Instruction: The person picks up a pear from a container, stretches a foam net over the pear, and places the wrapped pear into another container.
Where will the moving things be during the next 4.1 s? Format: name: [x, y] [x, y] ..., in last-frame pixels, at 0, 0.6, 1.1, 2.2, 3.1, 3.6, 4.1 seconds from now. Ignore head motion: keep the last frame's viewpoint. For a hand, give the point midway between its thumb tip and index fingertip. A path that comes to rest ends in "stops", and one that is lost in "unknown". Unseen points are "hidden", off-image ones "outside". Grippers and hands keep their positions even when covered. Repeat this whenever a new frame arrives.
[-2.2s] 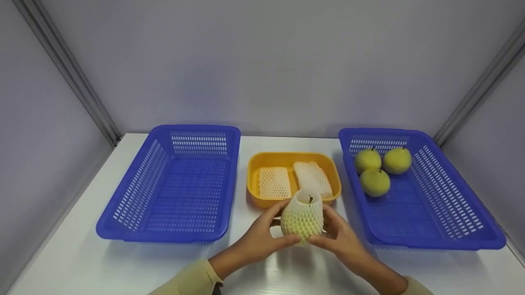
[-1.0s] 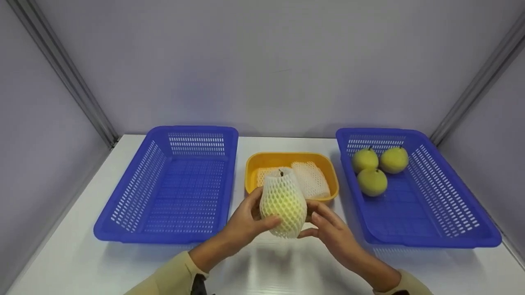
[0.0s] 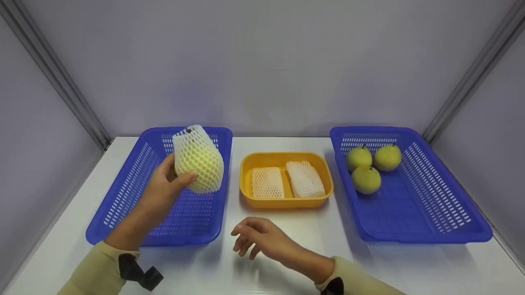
yellow-green pear in white foam net: [199, 161] [183, 153] [173, 136] [199, 149] [211, 154] stops
left hand: [196, 159] [181, 150] [174, 136] [198, 151] [210, 153] [210, 152] [211, 149]
right hand: [236, 230] [216, 236] stops

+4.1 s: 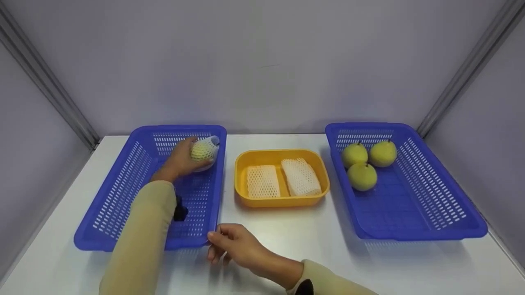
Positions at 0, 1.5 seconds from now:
left hand: [205, 147] [202, 132]
right hand: [210, 238] [276, 198]

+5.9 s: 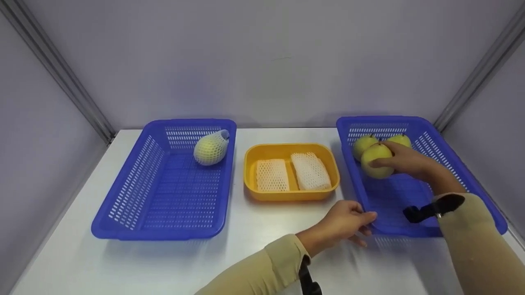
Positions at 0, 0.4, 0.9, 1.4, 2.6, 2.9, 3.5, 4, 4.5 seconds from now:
yellow-green pear: [377, 161] [379, 155] [362, 169] [334, 185] [306, 223] [298, 238] [293, 244] [293, 236] [294, 236]
left hand: [371, 217] [362, 206] [321, 161] [327, 182] [307, 216] [297, 233] [293, 242] [293, 234] [293, 233]
right hand: [368, 154] [370, 150] [355, 162] [327, 178] [308, 214] [299, 229] [295, 238] [297, 229] [309, 214]

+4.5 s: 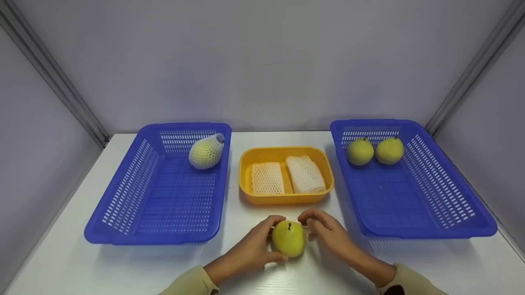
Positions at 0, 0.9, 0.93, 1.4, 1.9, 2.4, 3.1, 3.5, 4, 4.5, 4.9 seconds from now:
white foam net sleeve: [267, 179] [267, 179] [267, 179] [267, 179] [267, 179] [267, 179] [267, 179] [267, 179] [273, 179] [274, 174] [274, 170]
left hand: [288, 236] [288, 236] [288, 236] [284, 235] [266, 190] [271, 146] [267, 170] [267, 177] [265, 174] [263, 173] [260, 167]
right hand: [304, 216] [320, 194] stops

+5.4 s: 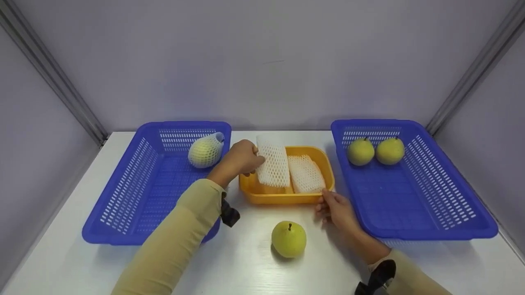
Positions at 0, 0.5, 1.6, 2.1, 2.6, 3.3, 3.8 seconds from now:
white foam net sleeve: [272, 161] [270, 157] [306, 193] [307, 219] [312, 222] [311, 225] [304, 213]
left hand: [258, 159] [259, 159] [303, 211] [298, 198] [298, 199] [295, 197] [287, 187]
right hand: [320, 194] [322, 196] [309, 199] [301, 205] [299, 208] [301, 205] [304, 207]

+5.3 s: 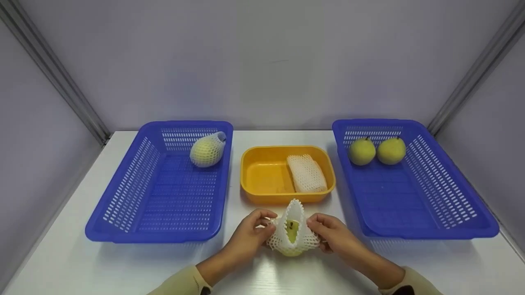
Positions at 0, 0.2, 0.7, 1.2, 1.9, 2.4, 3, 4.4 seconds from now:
yellow-green pear: [291, 238] [291, 238] [291, 238] [291, 237] [290, 240] [290, 240] [290, 238] [292, 213]
white foam net sleeve: [293, 230] [293, 231] [292, 231] [292, 230] [290, 233] [290, 234] [290, 234] [292, 210]
left hand: [277, 219] [276, 221] [276, 219] [290, 224] [285, 233] [285, 235] [289, 231] [287, 202]
right hand: [307, 222] [308, 225] [308, 221] [298, 224] [292, 234] [294, 236] [291, 231] [299, 205]

